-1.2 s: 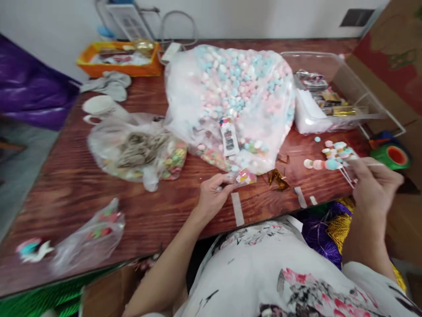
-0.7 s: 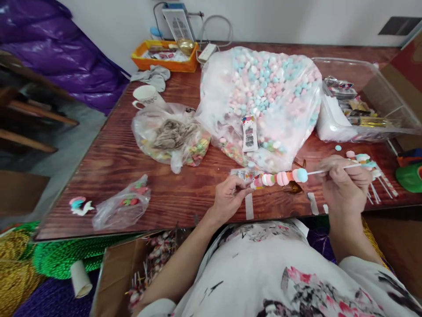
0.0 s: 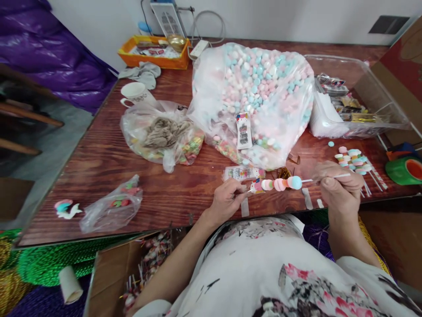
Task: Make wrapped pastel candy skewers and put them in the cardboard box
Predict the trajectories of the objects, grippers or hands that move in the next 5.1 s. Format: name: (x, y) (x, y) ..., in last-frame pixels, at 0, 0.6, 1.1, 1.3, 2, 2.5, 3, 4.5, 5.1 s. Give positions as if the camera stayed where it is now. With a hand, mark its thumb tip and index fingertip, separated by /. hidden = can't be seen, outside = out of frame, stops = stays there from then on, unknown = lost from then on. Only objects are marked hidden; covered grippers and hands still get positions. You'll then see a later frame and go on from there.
pastel marshmallow candy skewer: (285, 184) (281, 190) (269, 193) (275, 187) (268, 191) (268, 193) (267, 192) (256, 195) (253, 195)
clear printed candy wrapper: (251, 188) (256, 191) (253, 196) (254, 195) (248, 189) (252, 199) (252, 196) (251, 200) (247, 198)
left hand: (249, 193)/(242, 197) (248, 196)/(249, 201) (249, 199)/(250, 204) (248, 198)/(247, 201) (243, 196)/(243, 201) (245, 202)/(248, 205) (244, 200)/(249, 204) (266, 203)/(255, 203) (254, 197)/(249, 199)
right hand: (321, 181)/(318, 179) (309, 195)/(302, 194) (297, 187)/(292, 190) (304, 180)/(299, 184) (295, 203)/(289, 202) (294, 183)/(290, 188) (294, 183)/(290, 187) (267, 184)/(267, 193) (266, 184)/(270, 194)

